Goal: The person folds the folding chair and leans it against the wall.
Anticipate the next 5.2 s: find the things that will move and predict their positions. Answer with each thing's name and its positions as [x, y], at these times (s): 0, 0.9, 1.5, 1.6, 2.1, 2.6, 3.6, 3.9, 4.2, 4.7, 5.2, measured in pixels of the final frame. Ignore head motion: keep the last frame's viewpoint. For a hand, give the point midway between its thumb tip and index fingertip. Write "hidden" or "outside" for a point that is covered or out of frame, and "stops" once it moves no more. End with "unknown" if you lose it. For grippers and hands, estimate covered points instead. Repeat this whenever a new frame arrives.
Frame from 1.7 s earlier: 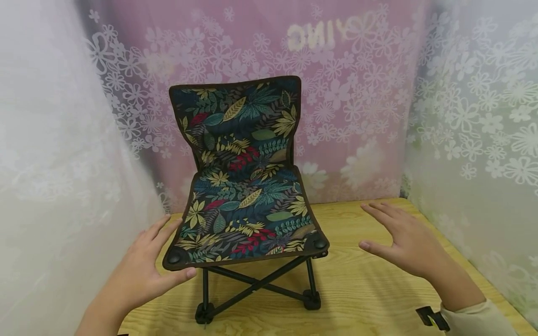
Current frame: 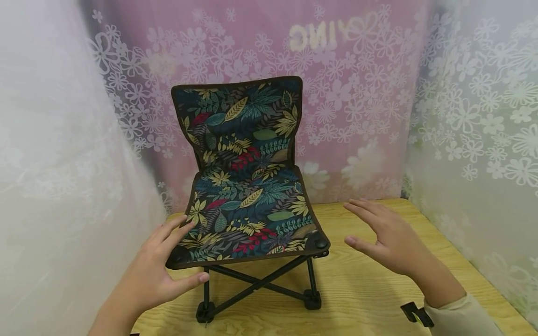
left hand: [209, 247] [215, 249] [216, 251] stops
right hand: [349, 221] [334, 222] [324, 225] [323, 225] [311, 229] [306, 231] [295, 241] [296, 242] [295, 244] stops

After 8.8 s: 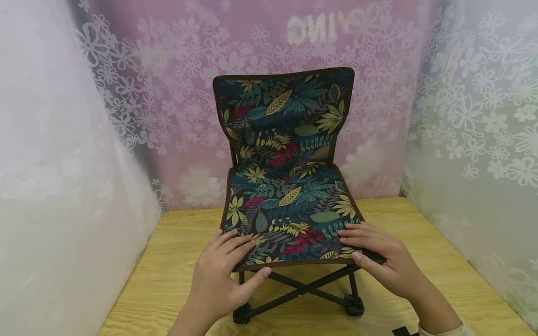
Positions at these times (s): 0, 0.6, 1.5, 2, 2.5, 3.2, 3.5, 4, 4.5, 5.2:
right hand: [352, 247] [351, 246] [346, 250] [346, 249] [344, 249] [343, 250] [343, 249] [342, 248] [339, 244] [336, 238]

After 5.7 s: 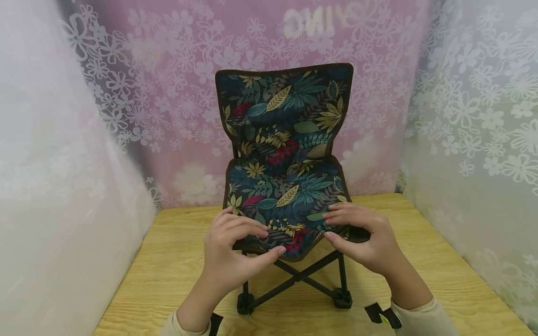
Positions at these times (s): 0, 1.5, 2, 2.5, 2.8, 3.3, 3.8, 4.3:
left hand: [281, 243] [309, 212] [309, 192] [304, 187] [295, 194] [297, 213] [292, 216] [294, 216]
right hand: [332, 228] [309, 203] [299, 193] [297, 187] [308, 193] [324, 207] [334, 210] [327, 212]

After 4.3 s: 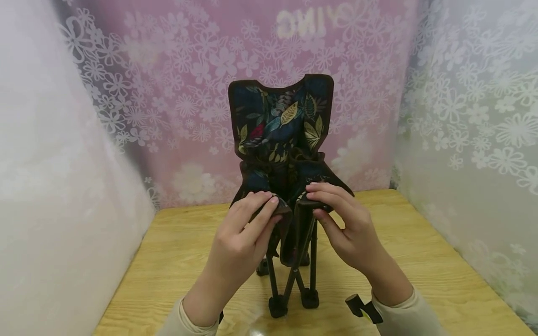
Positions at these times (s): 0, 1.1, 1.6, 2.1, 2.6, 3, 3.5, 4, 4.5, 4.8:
left hand: [285, 208] [286, 200] [281, 203] [281, 207] [279, 209] [274, 208] [270, 211] [262, 216] [257, 222] [258, 230]
right hand: [316, 205] [301, 198] [305, 196] [306, 196] [308, 198] [312, 201] [322, 203] [332, 211] [335, 221] [332, 229]

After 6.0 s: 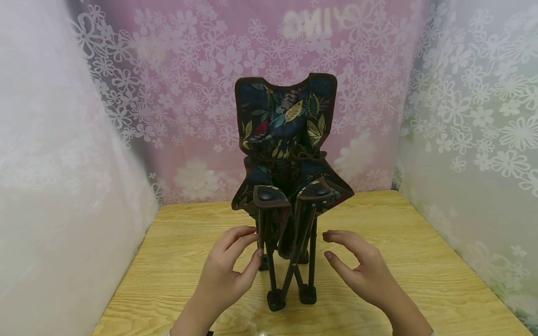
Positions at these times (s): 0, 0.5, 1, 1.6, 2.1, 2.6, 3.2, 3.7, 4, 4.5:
left hand: [267, 244] [268, 250] [270, 256] [274, 264] [275, 270] [276, 275] [278, 280] [279, 285] [279, 289] [281, 295]
right hand: [331, 246] [327, 252] [326, 258] [324, 262] [320, 267] [319, 272] [318, 276] [318, 281] [318, 284] [316, 292]

